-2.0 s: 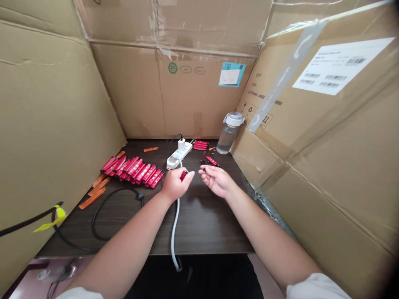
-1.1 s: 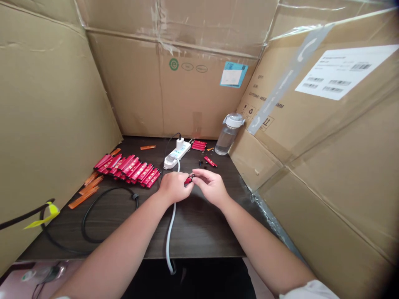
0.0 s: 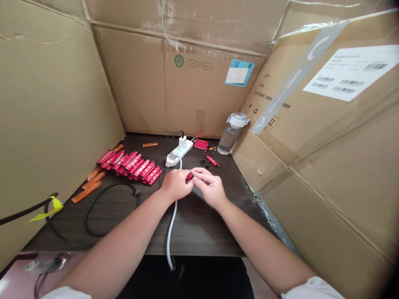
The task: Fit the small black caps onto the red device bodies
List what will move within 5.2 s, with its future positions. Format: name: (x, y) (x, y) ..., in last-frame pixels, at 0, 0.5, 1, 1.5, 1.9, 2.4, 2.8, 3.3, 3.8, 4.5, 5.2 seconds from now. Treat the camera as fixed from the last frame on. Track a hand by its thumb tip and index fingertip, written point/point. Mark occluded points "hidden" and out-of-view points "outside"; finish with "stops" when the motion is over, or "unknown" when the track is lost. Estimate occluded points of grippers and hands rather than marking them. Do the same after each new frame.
red device body: (189, 178) (190, 177) (192, 178) (194, 177) (193, 178) (191, 181) (193, 185) (192, 186) (196, 188) (198, 189) (195, 185)
left hand: (191, 179)/(189, 183) (191, 180)/(190, 180) (193, 179)/(190, 181) (195, 178)/(190, 181) (195, 179)/(191, 181) (196, 183)/(191, 186) (196, 188)/(191, 193) (196, 189)/(192, 193) (204, 193)/(196, 191) (200, 191)/(195, 191) (199, 189)/(193, 191)
right hand: (193, 179)/(190, 173) (194, 182)/(193, 177) (195, 180)/(193, 177) (199, 176)/(195, 178) (197, 176)/(195, 180) (198, 181)/(190, 181) (200, 185)/(195, 188) (199, 187)/(195, 188) (198, 186)/(198, 189) (198, 184)/(202, 188) (199, 182)/(203, 185)

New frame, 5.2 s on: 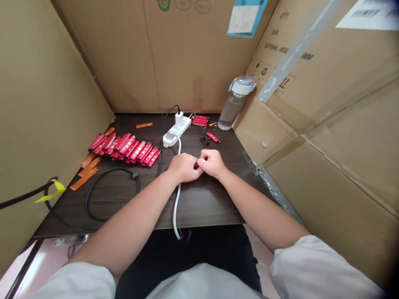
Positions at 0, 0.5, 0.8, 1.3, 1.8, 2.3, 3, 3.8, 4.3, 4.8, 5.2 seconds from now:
red device body: (196, 164) (194, 162) (196, 163) (202, 161) (202, 158) (198, 158) (198, 158) (202, 163) (195, 154) (191, 152) (190, 152)
small black cap: hidden (200, 162) (201, 163) (206, 163) (204, 160) (202, 157) (204, 159) hidden hidden (237, 187) (237, 187)
left hand: (200, 167)/(194, 170) (204, 166)/(203, 166) (202, 167)/(199, 170) (203, 164)/(202, 167) (200, 162)/(207, 156) (197, 157)/(200, 158) (201, 159)/(202, 160) (209, 165)/(208, 167) (203, 154)/(198, 153) (199, 151)/(194, 152) (199, 151)/(193, 151)
right hand: (200, 160)/(204, 163) (204, 164)/(201, 163) (206, 165)/(203, 165) (208, 162)/(210, 167) (211, 162)/(206, 162) (206, 160)/(201, 157) (204, 162)/(203, 157) (218, 142)/(211, 149) (217, 130)/(212, 135) (237, 106)/(235, 109) (252, 143)/(252, 139)

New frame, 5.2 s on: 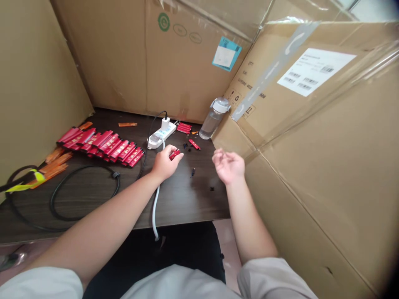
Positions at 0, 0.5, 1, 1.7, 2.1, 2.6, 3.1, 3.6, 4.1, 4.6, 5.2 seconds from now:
red device body: (175, 154) (173, 152) (172, 152) (167, 148) (171, 152) (171, 155) (175, 154) (176, 153) (179, 152) (181, 151) (173, 151)
small dark cylindrical insert: (194, 171) (194, 171) (195, 172) (189, 157) (184, 146) (183, 151) (184, 150) (183, 150) (183, 149) (183, 149) hidden
left hand: (183, 154)/(178, 155) (184, 154)/(182, 151) (183, 153)/(182, 151) (177, 147)/(175, 149) (184, 154)/(182, 153) (185, 156)/(181, 155) (184, 155)/(184, 153) (184, 154)/(185, 149) (184, 153)/(183, 151) (185, 153)/(183, 150) (177, 145)/(175, 144)
right hand: (226, 151)/(226, 148) (210, 190)/(208, 186) (195, 174)/(194, 170) (189, 152)/(188, 152) (185, 148)/(185, 149) (188, 149)/(186, 150) (190, 149)/(187, 148) (187, 151)/(184, 151) (187, 151)/(183, 152) (185, 152)/(183, 153) (202, 175)/(207, 175)

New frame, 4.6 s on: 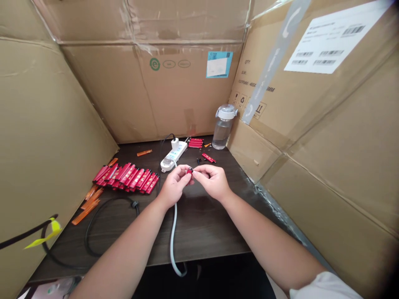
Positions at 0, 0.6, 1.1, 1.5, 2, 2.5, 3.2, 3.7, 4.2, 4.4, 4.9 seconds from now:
red device body: (189, 173) (181, 174) (184, 178) (187, 182) (187, 181) (188, 177) (180, 179) (180, 181) (185, 185) stops
small black cap: hidden hidden (202, 170) (194, 170) (192, 173) (191, 172) (181, 170) (181, 171) (189, 175) stops
left hand: (193, 174)/(192, 171) (183, 168)/(182, 166) (189, 171)/(188, 169) (193, 174)/(194, 173) (193, 175)/(196, 174) (194, 175)/(195, 175) (181, 168)/(187, 177) (179, 169)/(192, 177) (187, 171)/(195, 182) (190, 173)/(194, 185) (191, 173)/(193, 183)
right hand: (193, 173)/(192, 174) (220, 194)/(227, 193) (203, 170)/(202, 174) (198, 170)/(192, 167) (195, 177)/(188, 169) (194, 177)/(188, 167) (203, 177)/(199, 170) (199, 169)/(199, 166) (198, 175)/(197, 167) (195, 177)/(195, 171) (193, 177)/(192, 174)

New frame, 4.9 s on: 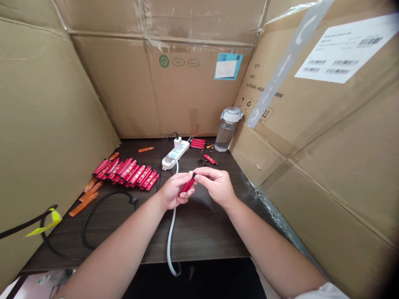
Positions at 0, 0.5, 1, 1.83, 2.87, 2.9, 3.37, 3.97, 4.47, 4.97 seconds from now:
red device body: (188, 184) (188, 183) (189, 185) (183, 183) (130, 150) (128, 149) (102, 167) hidden hidden hidden
red device body: (210, 159) (210, 159) (210, 159) (210, 159) (210, 159) (210, 159) (210, 159) (210, 159) (213, 158) (197, 174)
left hand: (193, 172)/(195, 183) (191, 170)/(195, 181) (194, 173)/(196, 185) (186, 169)/(190, 184) (132, 151)/(130, 144) (132, 151)/(130, 144) (111, 164)/(107, 163) (138, 144)/(137, 144) (208, 177)/(211, 176) (194, 178)/(201, 168)
right hand: (195, 177)/(195, 174) (197, 177)/(193, 173) (198, 180)/(195, 179) (193, 181)/(190, 174) (200, 171)/(198, 170) (200, 171)/(198, 170) (203, 171)/(198, 174) (217, 163)/(217, 161) (216, 161)/(216, 160) (197, 177)/(192, 174)

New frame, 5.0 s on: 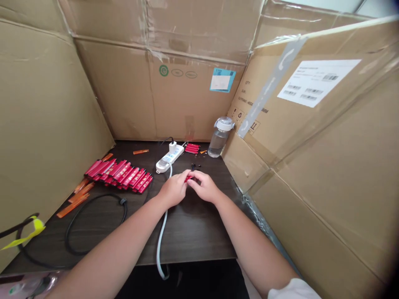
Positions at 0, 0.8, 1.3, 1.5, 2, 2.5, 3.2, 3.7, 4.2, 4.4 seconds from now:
red device body: (188, 178) (180, 176) (173, 173) (176, 176) (175, 174) (178, 179) (179, 181) (180, 182) (181, 172) (183, 174)
left hand: (186, 182)/(192, 172) (184, 176)/(185, 172) (181, 173)/(180, 172) (186, 175)/(185, 178) (186, 173)/(184, 175) (188, 179)/(189, 179) (182, 181)/(187, 183) (184, 181)/(183, 186) (183, 174)/(186, 173) (188, 177)/(188, 175)
right hand: (188, 181)/(184, 178) (191, 169)/(192, 169) (190, 175)/(189, 178) (188, 179)/(189, 183) (185, 176)/(185, 178) (188, 180)/(188, 182) (186, 181)/(188, 185) (186, 181)/(186, 185) (194, 174)/(193, 173) (196, 172)/(197, 171)

